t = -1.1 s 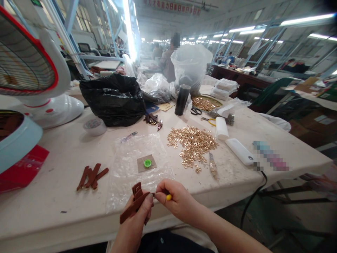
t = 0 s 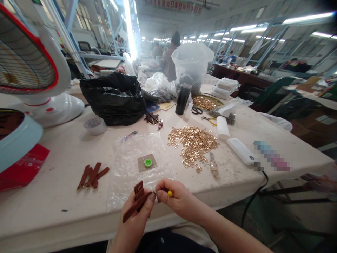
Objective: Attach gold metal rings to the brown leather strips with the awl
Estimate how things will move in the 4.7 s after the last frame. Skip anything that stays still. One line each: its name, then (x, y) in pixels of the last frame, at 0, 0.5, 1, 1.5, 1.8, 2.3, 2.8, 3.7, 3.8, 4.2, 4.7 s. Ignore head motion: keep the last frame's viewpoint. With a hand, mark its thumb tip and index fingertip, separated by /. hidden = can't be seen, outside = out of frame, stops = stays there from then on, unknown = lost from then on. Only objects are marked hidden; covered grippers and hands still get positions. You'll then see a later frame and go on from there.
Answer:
yellow-handled awl: (170, 194) (168, 195) (173, 202) (171, 195) (171, 196) (173, 199) (169, 195) (172, 200) (169, 200) (174, 209) (175, 226)
brown leather strip: (136, 205) (136, 199) (137, 194) (150, 190) (158, 188) (155, 190) (155, 185) (160, 190) (159, 186) (163, 194) (164, 202)
bunch of brown leather strips: (139, 190) (138, 188) (142, 186) (143, 198) (147, 200) (147, 199) (147, 198) (144, 200) (143, 201) (138, 216) (136, 238)
gold metal ring: (155, 193) (154, 193) (155, 203) hidden hidden hidden hidden hidden hidden hidden hidden
left hand: (153, 194)/(151, 197) (152, 192)/(149, 199) (155, 195)/(149, 208) (156, 198)/(152, 200) (157, 201)/(157, 200) (157, 199)/(156, 193) (158, 198)/(158, 192) (160, 200)/(155, 203) (158, 202)/(154, 202) (156, 214)/(151, 220) (158, 240)/(154, 237)
right hand: (157, 195)/(159, 200) (156, 195)/(159, 199) (158, 206)/(155, 206) (156, 202)/(161, 200) (156, 198)/(159, 193) (160, 193)/(160, 194) (158, 191)/(159, 192) (156, 199)/(153, 201) (155, 198)/(152, 200) (157, 207)/(154, 209) (153, 223)/(151, 220)

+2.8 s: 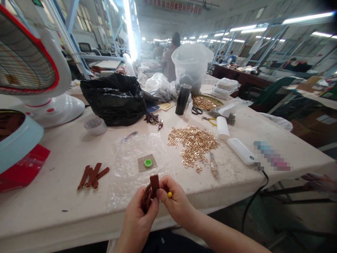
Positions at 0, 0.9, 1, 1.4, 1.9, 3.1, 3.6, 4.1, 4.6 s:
yellow-handled awl: (170, 195) (172, 200) (169, 200) (174, 208) (175, 226) (160, 184) (161, 178) (164, 184) (163, 186)
brown leather strip: (155, 185) (160, 189) (159, 186) (163, 194) (164, 202) (153, 169) (153, 166) (157, 169) (155, 172)
bunch of brown leather strips: (147, 198) (145, 200) (143, 201) (138, 215) (136, 238) (131, 196) (133, 189) (137, 192) (139, 192)
left hand: (159, 198)/(158, 192) (160, 200)/(156, 203) (158, 202)/(154, 202) (157, 214)/(152, 220) (158, 240)/(154, 236) (145, 189)/(144, 190) (147, 185)/(145, 188) (150, 187)/(147, 185) (150, 187)/(150, 188)
right hand: (158, 191)/(160, 192) (156, 199)/(153, 201) (155, 198)/(152, 200) (157, 207)/(154, 209) (153, 223)/(151, 219) (147, 178)/(146, 182) (148, 175)/(149, 181) (151, 177)/(147, 183) (149, 181)/(147, 184)

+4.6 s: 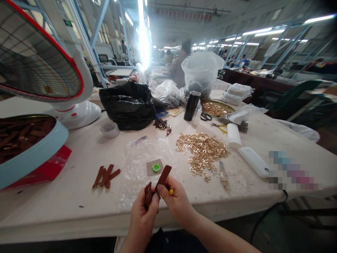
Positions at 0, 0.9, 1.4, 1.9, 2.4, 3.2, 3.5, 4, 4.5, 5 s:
yellow-handled awl: (171, 192) (169, 188) (170, 186) (176, 179) (167, 163) (182, 169) (180, 175) (191, 178) (172, 191) (173, 193)
brown leather strip: (164, 177) (161, 178) (159, 177) (154, 175) (143, 173) (151, 171) (153, 173) (155, 175) (161, 182) (165, 182)
bunch of brown leather strips: (148, 195) (144, 192) (143, 191) (138, 189) (129, 187) (137, 185) (137, 189) (138, 190) (142, 193) (143, 195)
left hand: (159, 192)/(158, 192) (156, 191)/(152, 194) (155, 190)/(152, 194) (150, 186)/(148, 192) (140, 184)/(137, 190) (148, 183)/(145, 188) (150, 187)/(147, 192) (151, 188)/(148, 194) (154, 192)/(152, 194) (157, 194)/(153, 198)
right hand: (158, 186)/(156, 189) (156, 188)/(154, 189) (157, 184)/(156, 189) (172, 167)/(169, 177) (164, 155)/(162, 163) (186, 155)/(178, 168) (183, 160)/(175, 174) (193, 164)/(184, 174) (158, 186)/(157, 193) (158, 191)/(154, 193)

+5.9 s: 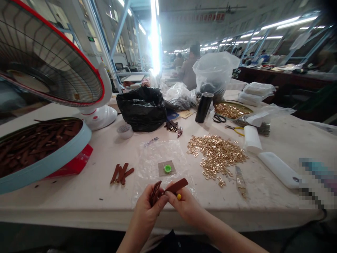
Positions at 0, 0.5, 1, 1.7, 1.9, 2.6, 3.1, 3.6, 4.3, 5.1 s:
yellow-handled awl: (179, 197) (178, 192) (178, 204) (201, 196) (213, 182) (209, 182) (195, 195) (194, 196) (190, 198) (191, 199)
brown leather strip: (176, 186) (124, 172) (126, 170) stops
brown leather strip: hidden hidden (151, 184) (152, 191) (154, 191) (165, 192) (160, 203) (159, 209) (166, 214) (164, 213)
bunch of brown leather strips: (155, 194) (113, 179) (148, 187) (157, 183) (158, 183) (166, 183) (160, 191) (159, 195) (165, 200) (163, 199)
gold metal ring: hidden hidden hidden hidden hidden (199, 179) (181, 187) (177, 188) (174, 188) (174, 190)
left hand: (167, 195)/(163, 193) (122, 177)/(117, 180) (155, 180)/(154, 177) (172, 191)/(167, 187) unknown
right hand: (165, 191)/(164, 192) (164, 189)/(162, 189) (166, 201)/(171, 209) (195, 188)/(194, 188) (211, 179)/(207, 179) (201, 182)/(202, 183) (181, 190)/(182, 191) (178, 191)/(175, 192) (177, 191)/(174, 192) (176, 194)/(174, 197)

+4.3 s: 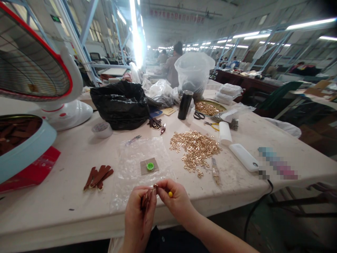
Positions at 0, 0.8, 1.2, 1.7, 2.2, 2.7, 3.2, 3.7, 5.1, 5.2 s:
yellow-handled awl: (170, 194) (171, 195) (170, 196) (169, 200) (169, 200) (167, 200) (167, 198) (167, 196) (167, 203) (170, 206)
brown leather strip: (145, 214) (144, 214) (142, 214) (138, 211) (135, 198) (135, 195) (137, 197) (136, 188) (137, 191) (136, 189)
bunch of brown leather strips: (144, 200) (142, 200) (144, 197) (141, 195) (139, 188) (138, 188) (139, 188) (135, 196) stops
gold metal ring: (155, 186) (155, 189) (156, 190) (157, 194) (155, 194) (154, 193) (154, 194) (153, 192) (152, 196) (155, 199)
left hand: (154, 194)/(152, 197) (152, 193)/(151, 197) (154, 194)/(153, 199) (154, 193)/(150, 198) (151, 191)/(151, 196) (150, 191)/(149, 195) (151, 192)/(149, 193) (149, 190)/(145, 195) (150, 192)/(147, 196) (150, 193)/(146, 197)
right hand: (157, 190)/(155, 191) (157, 193)/(155, 196) (157, 193)/(156, 198) (157, 196)/(159, 200) (158, 196)/(159, 200) (157, 196)/(158, 199) (156, 196)/(157, 199) (155, 196)/(158, 198) (156, 202)/(155, 203) (158, 205)/(152, 197)

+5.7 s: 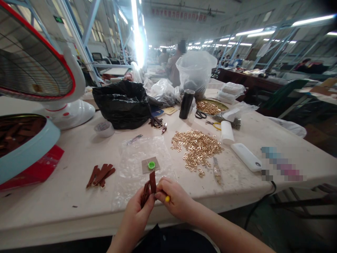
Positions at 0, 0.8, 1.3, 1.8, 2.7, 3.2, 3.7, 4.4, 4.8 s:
yellow-handled awl: (167, 199) (168, 192) (171, 186) (169, 188) (174, 163) (160, 159) (165, 158) (175, 173) (189, 174)
brown leather strip: (153, 181) (152, 181) (160, 176) (162, 177) (146, 169) (139, 171) (141, 172) (150, 170) (152, 173)
bunch of brown leather strips: (146, 193) (148, 198) (146, 194) (147, 192) (134, 182) (128, 183) (130, 184) (136, 188) (138, 186)
left hand: (157, 194)/(156, 193) (157, 195)/(156, 192) (158, 192)/(157, 190) (158, 189)/(157, 190) (145, 181)/(142, 184) (139, 181)/(136, 186) (140, 183)/(138, 187) (149, 186)/(146, 187) (150, 187)/(147, 188)
right hand: (157, 195)/(158, 200) (156, 192)/(158, 192) (159, 183)/(158, 191) (156, 185)/(155, 187) (171, 152)/(167, 163) (157, 151)/(156, 160) (164, 149)/(161, 159) (179, 158)/(171, 173) (186, 163)/(178, 169)

